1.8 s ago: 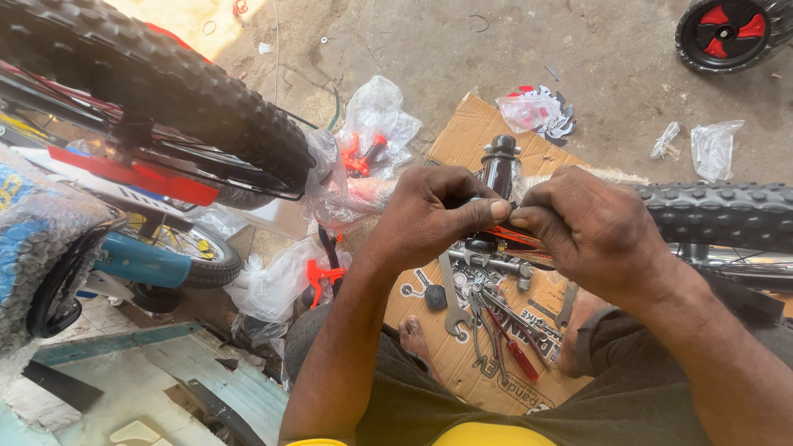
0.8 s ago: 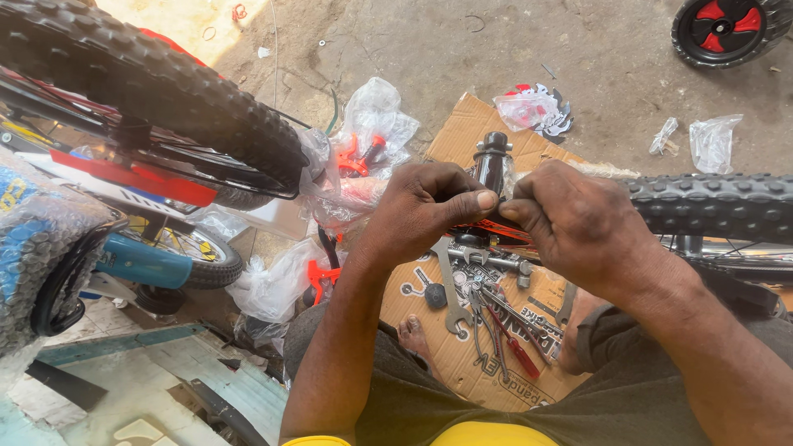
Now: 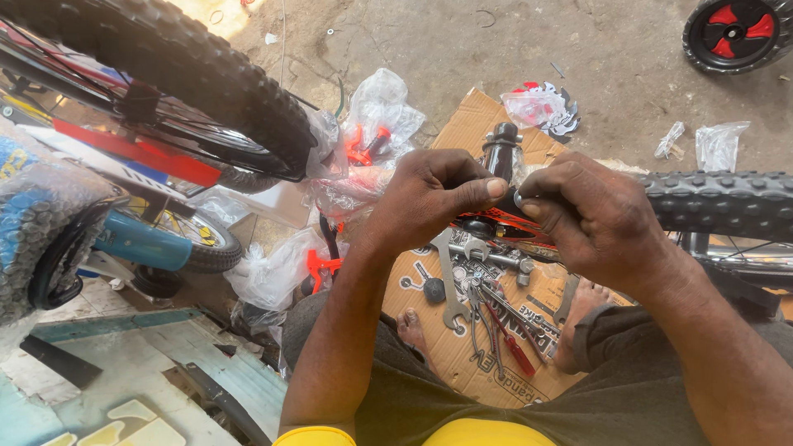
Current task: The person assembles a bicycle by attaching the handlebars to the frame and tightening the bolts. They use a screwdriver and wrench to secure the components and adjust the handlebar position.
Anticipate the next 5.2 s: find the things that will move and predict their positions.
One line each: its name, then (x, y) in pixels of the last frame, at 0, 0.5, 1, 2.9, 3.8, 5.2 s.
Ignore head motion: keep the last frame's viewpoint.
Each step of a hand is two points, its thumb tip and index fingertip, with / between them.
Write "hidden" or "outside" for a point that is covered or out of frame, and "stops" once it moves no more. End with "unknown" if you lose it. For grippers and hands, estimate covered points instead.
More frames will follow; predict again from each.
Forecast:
black and orange children's bicycle: (483, 208) (481, 212) (484, 208) (519, 234) (513, 233) (519, 237)
red screwdriver: (512, 344) (512, 344) (510, 338) (731, 150) (723, 158) (727, 157)
left hand: (500, 189)/(486, 196) (498, 183)/(477, 192) (480, 173)/(467, 169) (586, 177)/(599, 160) (581, 186)/(597, 160) (583, 190)/(597, 157)
right hand: (532, 209)/(540, 198) (509, 320)/(534, 314) (506, 327)/(518, 322) outside (785, 157)/(763, 114) outside/(792, 110)

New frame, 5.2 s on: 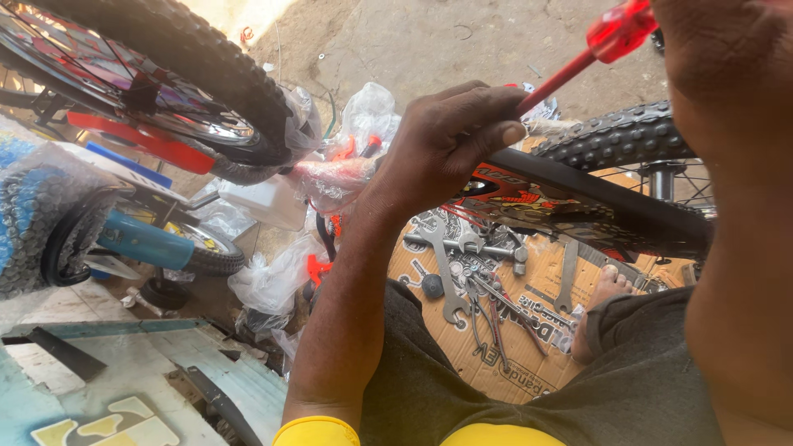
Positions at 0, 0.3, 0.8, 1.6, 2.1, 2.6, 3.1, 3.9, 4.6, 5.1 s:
black and orange children's bicycle: (468, 183) (467, 183) (469, 182) (465, 181) (459, 178) (436, 172) (429, 149) (431, 161) stops
red screwdriver: (595, 52) (590, 58) (588, 58) (603, 51) (590, 53) (628, 61) (650, 89) (633, 78) (660, 72) (645, 76)
left hand: (515, 130)/(523, 100) (511, 129)/(516, 105) (510, 130)/(511, 109) (510, 129)/(512, 111) (496, 141)/(494, 110) (494, 168)/(482, 120) (497, 171)/(486, 117) (494, 167)/(488, 130) stops
right hand: (696, 31)/(654, 19) (697, 35)/(657, 26) (690, 13)/(637, 20) outside outside (661, 5)/outside (676, 65)/(706, 21) (671, 81)/(696, 22) (698, 105)/(714, 36) (681, 106)/(688, 39)

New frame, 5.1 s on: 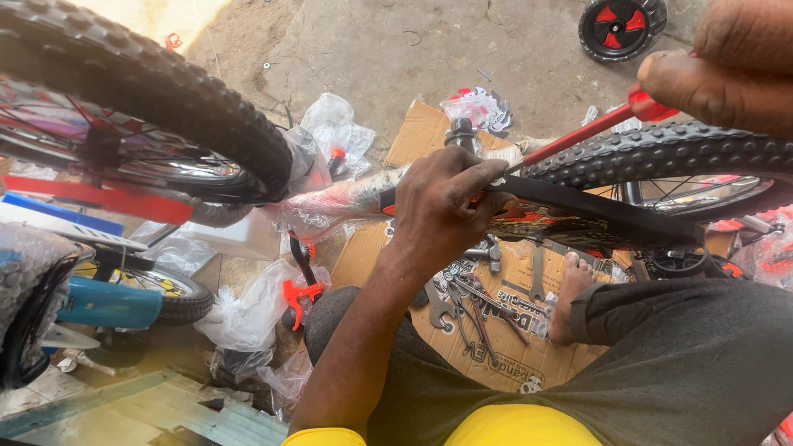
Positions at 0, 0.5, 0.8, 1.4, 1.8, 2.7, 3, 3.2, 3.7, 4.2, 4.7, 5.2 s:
black and orange children's bicycle: (446, 198) (436, 181) (446, 186) (449, 193) (446, 191) (439, 199) (439, 195) (439, 195) (444, 189) (442, 202) (452, 204) (418, 178)
red screwdriver: (629, 110) (590, 117) (658, 128) (639, 111) (637, 123) (634, 123) (607, 105) (610, 110) (631, 137) (614, 102) (587, 263) (483, 293)
left hand: (509, 200)/(503, 166) (507, 204)/(482, 135) (509, 199)/(514, 147) (509, 196)/(501, 166) (507, 199)/(495, 157) (506, 193)/(503, 160) (506, 191)/(501, 156) (501, 192)/(493, 145) (505, 199)/(486, 125) (505, 190)/(484, 111) (481, 197)/(453, 141) (316, 197)/(327, 197)
right hand: (664, 137)/(664, 79) (633, 150)/(625, 101) (657, 146)/(649, 97) (654, 152)/(639, 106) (654, 153)/(634, 109) (627, 127)/(600, 92) (615, 114)/(584, 82) (630, 127)/(595, 97) (645, 146)/(657, 114) (632, 98)/(625, 60) (597, 295)/(586, 258) (496, 289)/(486, 269)

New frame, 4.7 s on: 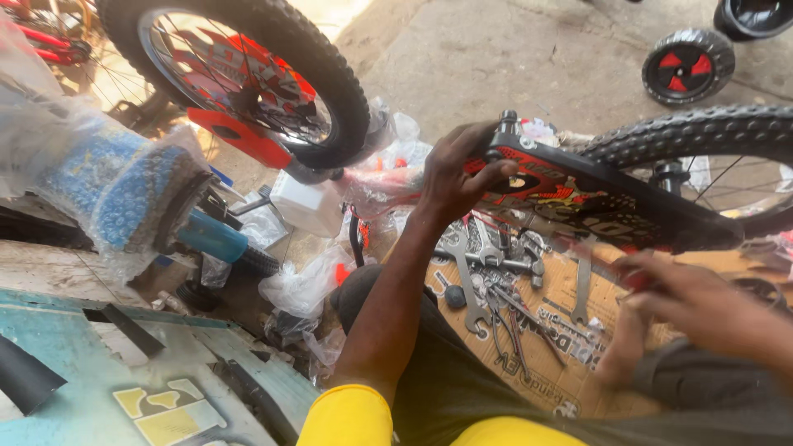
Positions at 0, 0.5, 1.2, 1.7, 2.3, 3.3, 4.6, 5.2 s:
black and orange children's bicycle: (489, 173) (467, 178) (467, 185) (471, 184) (570, 170) (645, 166) (588, 174) (561, 187)
red screwdriver: (626, 270) (520, 302) (501, 316) stops
left hand: (515, 167)/(496, 121) (378, 180)/(387, 185) (370, 192)/(399, 169) (374, 166)/(377, 162) (446, 150)/(466, 133) (721, 38)/(679, 39) (510, 208)/(504, 178) (507, 204)/(500, 182)
right hand: (633, 298)/(625, 264) (532, 295)/(525, 277) (488, 234)/(498, 221) (486, 211)/(489, 219) (563, 183)/(558, 200) (616, 147)/(591, 138) (611, 167)/(583, 171) (559, 300)/(556, 290)

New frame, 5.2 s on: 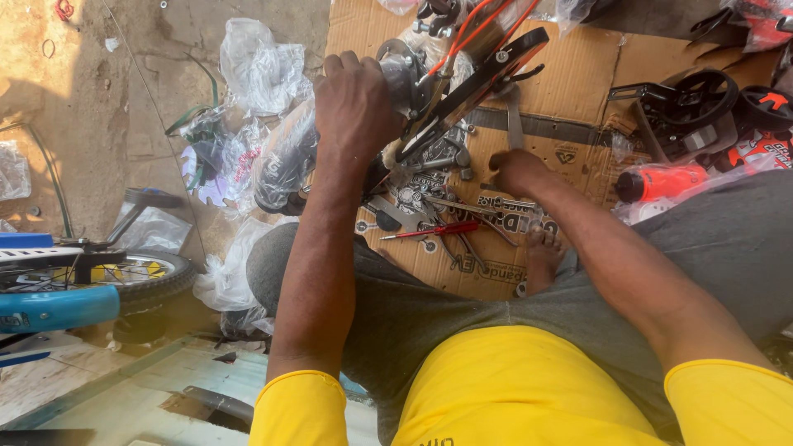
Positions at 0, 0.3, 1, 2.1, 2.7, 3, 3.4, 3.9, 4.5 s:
black and orange children's bicycle: (440, 62) (442, 57) (480, 51) (483, 52) (486, 50) stops
red screwdriver: (436, 230) (428, 230) (575, 56) (571, 22) (572, 25) (554, 26) (551, 27) (550, 23) (569, 5)
left hand: (384, 113)/(363, 86) (394, 119)/(376, 91) (460, 100)/(417, 39) (450, 94)/(435, 74) (451, 93)/(432, 71) (451, 97)/(438, 79) (451, 96)/(438, 70) (450, 97)/(434, 62) (452, 93)/(440, 68)
right hand: (494, 179)/(490, 167) (459, 236)/(459, 225) (607, 57)/(589, 44) (600, 18)/(589, 8) (592, 31)/(587, 11) (567, 26)/(562, 20) (567, 24)/(562, 15) (561, 35)/(564, 13) outside

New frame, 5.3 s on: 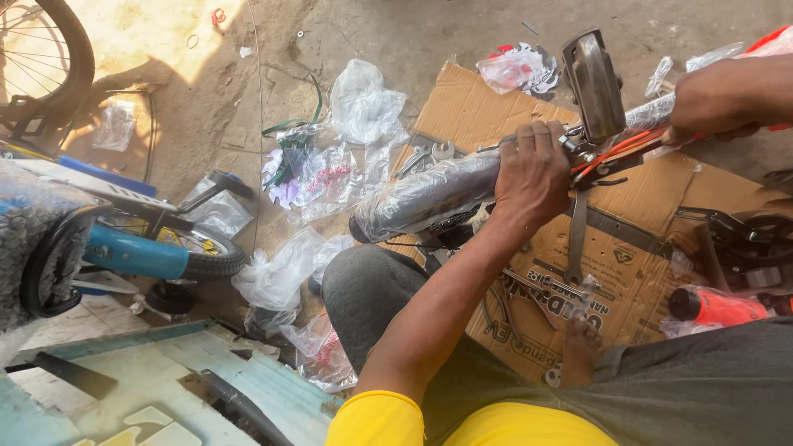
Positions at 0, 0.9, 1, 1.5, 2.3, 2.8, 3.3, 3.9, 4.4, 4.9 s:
black and orange children's bicycle: (601, 142) (594, 144) (595, 143) (595, 144) (575, 141) (577, 136) stops
red screwdriver: (663, 141) (665, 141) (665, 140) (659, 142) (658, 112) (659, 120) (662, 121) (640, 141) (647, 138) (650, 139)
left hand: (553, 178)/(546, 123) (553, 172)/(542, 122) (552, 173)/(541, 121) (548, 178)/(542, 124) (540, 160)/(527, 131) (539, 163)/(527, 120) (540, 166)/(526, 124) (537, 161)/(523, 129) (538, 165)/(527, 123) (537, 164)/(530, 114)
right hand: (672, 143)/(712, 138) (672, 145)/(680, 131) (663, 144)/(670, 119) (662, 150)/(685, 130) (650, 110)/(674, 65) (648, 119)/(675, 75) (664, 121)/(672, 91) (643, 140)/(642, 119) (649, 138)/(647, 119) (650, 138)/(650, 118)

